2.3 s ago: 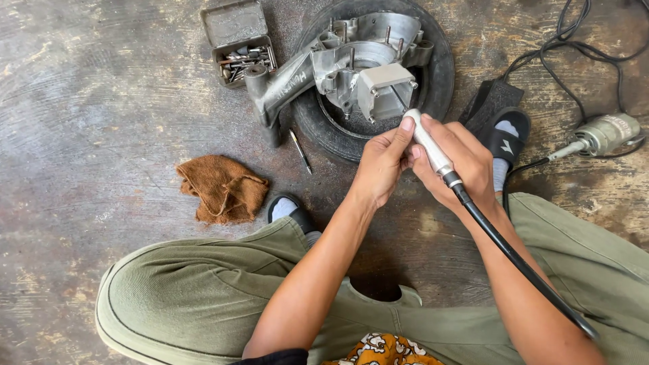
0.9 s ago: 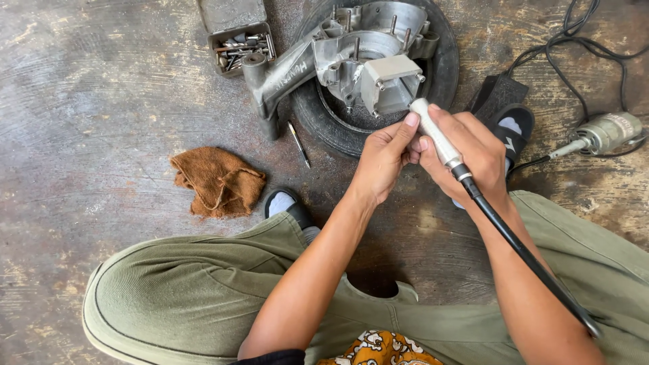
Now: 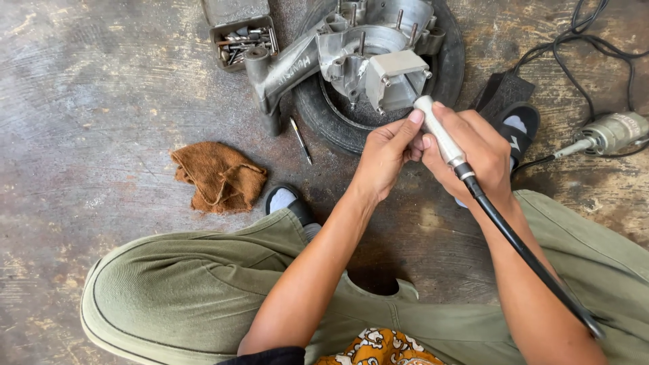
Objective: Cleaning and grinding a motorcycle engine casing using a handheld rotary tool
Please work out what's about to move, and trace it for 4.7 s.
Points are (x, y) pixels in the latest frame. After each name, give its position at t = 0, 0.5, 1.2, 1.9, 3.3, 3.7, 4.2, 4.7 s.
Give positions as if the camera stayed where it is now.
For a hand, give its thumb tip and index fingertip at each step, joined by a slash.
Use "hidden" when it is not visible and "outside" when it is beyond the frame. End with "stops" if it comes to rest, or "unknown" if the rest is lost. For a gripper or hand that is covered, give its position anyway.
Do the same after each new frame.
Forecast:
silver rotary tool handpiece with black flexible shaft: (443, 136) (442, 136) (444, 136) (443, 138) (440, 144) (434, 147) (432, 146) (433, 152)
left hand: (417, 115)/(425, 136) (416, 116)/(424, 135) (348, 107)/(355, 114) (374, 99)/(366, 104) stops
right hand: (430, 135)/(434, 106) (428, 137)/(432, 107) (431, 134)/(433, 108) (431, 139)/(434, 109) (426, 144)/(431, 115) (422, 150)/(427, 119) (420, 148)/(423, 119) (423, 153)/(427, 123)

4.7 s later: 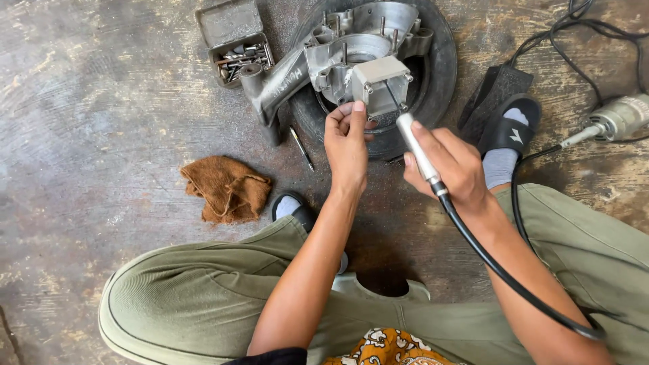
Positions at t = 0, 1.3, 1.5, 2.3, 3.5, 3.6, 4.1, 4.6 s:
silver rotary tool handpiece with black flexible shaft: (419, 152) (415, 155) (416, 153) (412, 155) (418, 149) (415, 150) (417, 142) (417, 135)
left hand: (360, 105)/(354, 109) (356, 108)/(349, 111) (355, 109)/(349, 111) (352, 111)/(345, 109) stops
right hand: (410, 154)/(411, 125) (405, 158)/(407, 130) (406, 155)/(409, 127) (403, 157)/(406, 126) (409, 153)/(418, 125) (403, 154)/(412, 127) (408, 143)/(415, 116) (408, 134)/(414, 110)

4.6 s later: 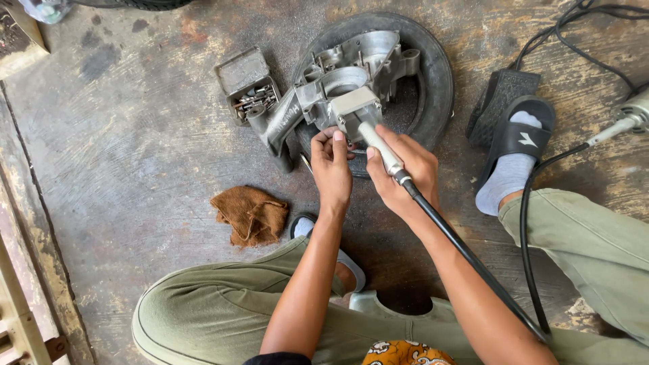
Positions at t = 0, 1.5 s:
silver rotary tool handpiece with black flexible shaft: (382, 151) (383, 175)
right hand: (373, 150)/(376, 127) (369, 179)/(379, 149)

